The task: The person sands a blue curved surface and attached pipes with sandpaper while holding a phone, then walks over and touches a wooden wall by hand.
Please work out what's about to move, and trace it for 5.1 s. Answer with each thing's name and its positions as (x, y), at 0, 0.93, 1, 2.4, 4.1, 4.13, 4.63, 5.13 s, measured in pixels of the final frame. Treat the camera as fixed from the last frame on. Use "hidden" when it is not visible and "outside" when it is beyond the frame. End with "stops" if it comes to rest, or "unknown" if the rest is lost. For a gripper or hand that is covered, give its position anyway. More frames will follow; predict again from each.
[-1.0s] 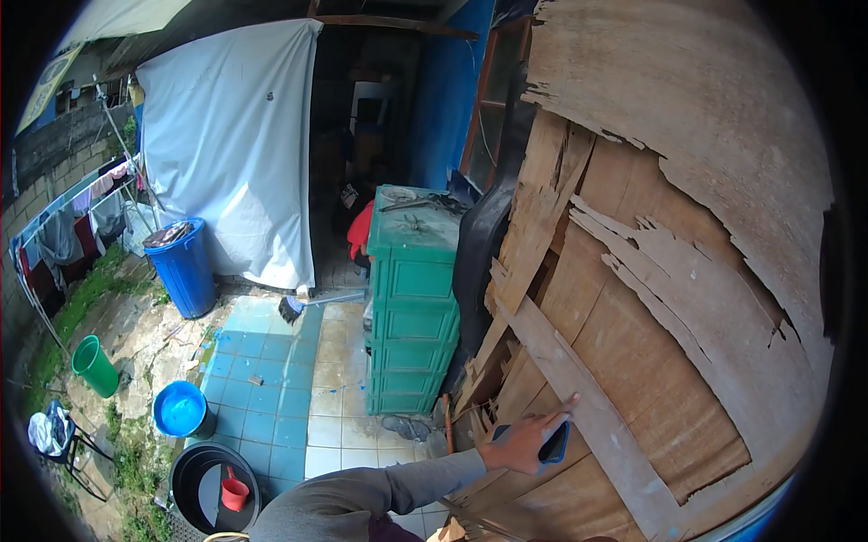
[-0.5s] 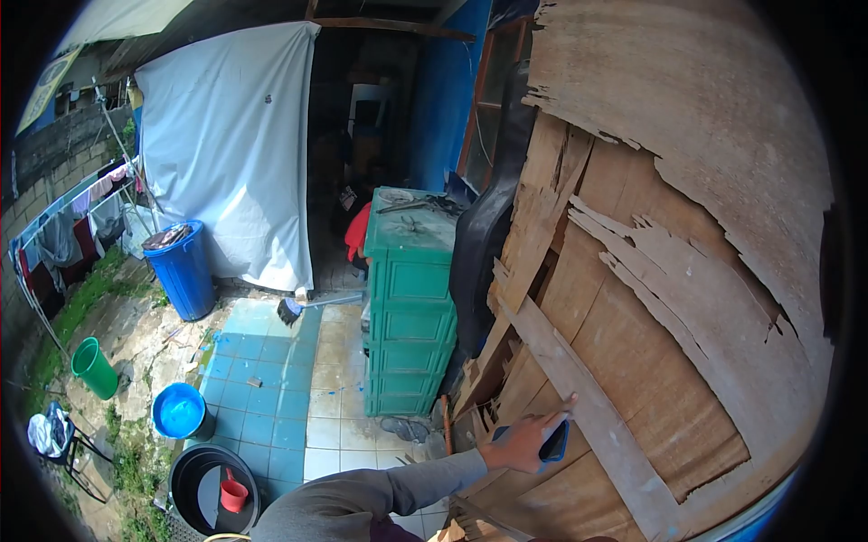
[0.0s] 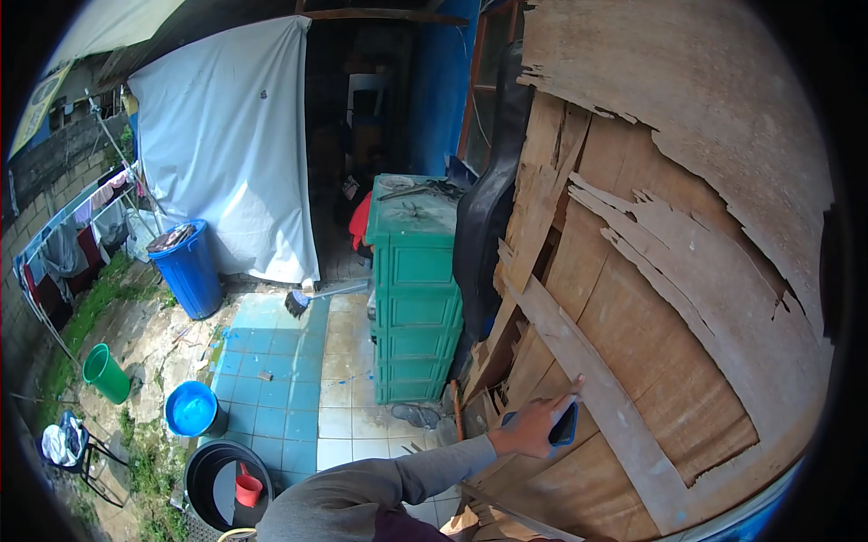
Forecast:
dark smartphone in blue case: hidden (586, 406) (585, 406) (603, 396) stops

